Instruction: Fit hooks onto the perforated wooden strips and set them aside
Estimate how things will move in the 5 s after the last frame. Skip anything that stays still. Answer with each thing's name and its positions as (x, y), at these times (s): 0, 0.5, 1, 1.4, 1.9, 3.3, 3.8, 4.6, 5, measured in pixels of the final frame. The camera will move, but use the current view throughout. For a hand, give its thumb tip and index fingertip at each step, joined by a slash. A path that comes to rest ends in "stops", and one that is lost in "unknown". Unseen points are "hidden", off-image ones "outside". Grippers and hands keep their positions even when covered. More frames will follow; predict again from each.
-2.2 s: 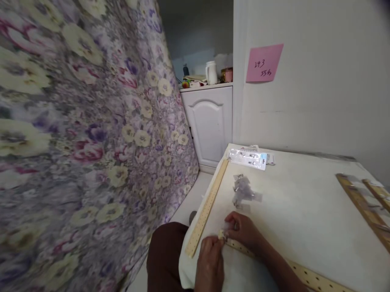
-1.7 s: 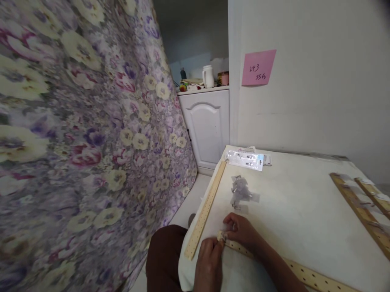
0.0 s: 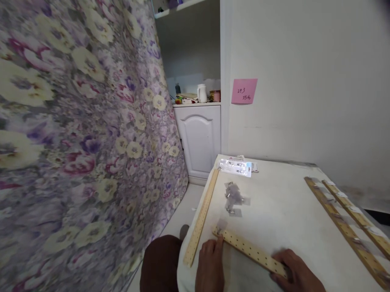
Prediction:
metal hook with clear pad: (234, 212) (234, 212) (235, 209) (235, 211) (236, 228) (235, 237) stops
left hand: (215, 258)/(224, 237) (213, 258)/(222, 236) (212, 261)/(222, 239) (212, 262)/(222, 238) (216, 261)/(225, 245) (226, 264)/(234, 247) (226, 264)/(234, 246) (223, 269)/(233, 247) (225, 264)/(234, 245)
right hand: (276, 272)/(273, 265) (261, 241)/(260, 240) (239, 215)/(238, 209) (241, 214)/(240, 215) (237, 218)/(236, 222) (236, 226)/(235, 232) (237, 233)/(235, 233) stops

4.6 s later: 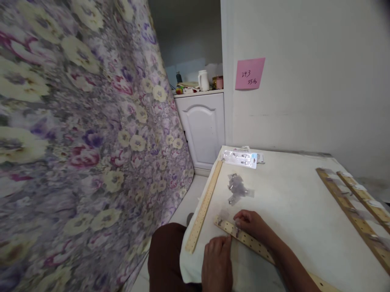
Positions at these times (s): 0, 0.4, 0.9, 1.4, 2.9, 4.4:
left hand: (223, 257)/(233, 238) (225, 253)/(235, 236) (227, 253)/(235, 236) (226, 252)/(235, 236) (224, 253)/(235, 235) (226, 258)/(235, 247)
right hand: (238, 224)/(235, 222) (238, 224)/(235, 222) (238, 224)/(235, 222) (238, 224)/(235, 222) (238, 231)/(234, 220) (271, 220)/(272, 223)

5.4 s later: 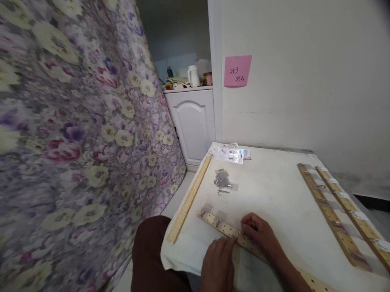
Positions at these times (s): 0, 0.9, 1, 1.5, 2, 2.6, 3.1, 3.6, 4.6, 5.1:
right hand: (243, 226)/(243, 226) (242, 225)/(244, 229) (242, 225)/(244, 229) (241, 224)/(242, 228) (238, 228)/(239, 224) stops

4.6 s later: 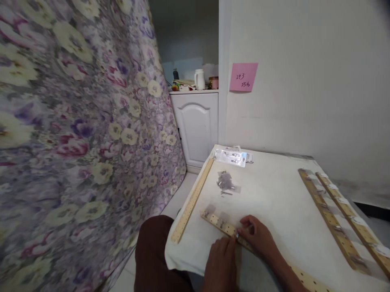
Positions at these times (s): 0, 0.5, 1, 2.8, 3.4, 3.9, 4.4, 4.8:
perforated wooden strip: (254, 247) (254, 247) (253, 246) (246, 233) stops
metal hook with clear pad: (239, 232) (239, 232) (228, 211) stops
metal hook with clear pad: (227, 193) (227, 193) (227, 193) (238, 201) (242, 225) stops
left hand: (226, 263)/(235, 239) (226, 261)/(235, 238) (225, 255)/(233, 244) (222, 249)/(228, 249) (228, 243)/(234, 231) (228, 250)/(237, 230) stops
right hand: (240, 229)/(242, 225) (240, 230)/(242, 226) (260, 259)/(259, 250) (246, 198)/(245, 203) (247, 218)/(244, 222) (244, 214)/(241, 218) (245, 217)/(240, 217) (245, 217)/(240, 217)

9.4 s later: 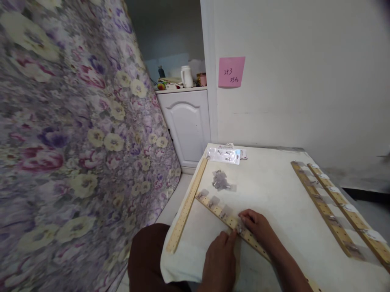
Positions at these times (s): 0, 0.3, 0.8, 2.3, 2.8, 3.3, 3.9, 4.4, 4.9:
metal hook with clear pad: (232, 187) (232, 187) (232, 187) (232, 187) (228, 186) (251, 200) (267, 244) (264, 241) (264, 241)
left hand: (228, 256)/(236, 232) (227, 255)/(236, 232) (227, 254)/(236, 232) (225, 249)/(234, 229) unknown
right hand: (243, 217)/(240, 220) (240, 221)/(240, 218) (242, 226)/(239, 217) (243, 214)/(241, 213) (235, 187)/(235, 189) (258, 196)/(258, 198) (263, 231)/(265, 234) stops

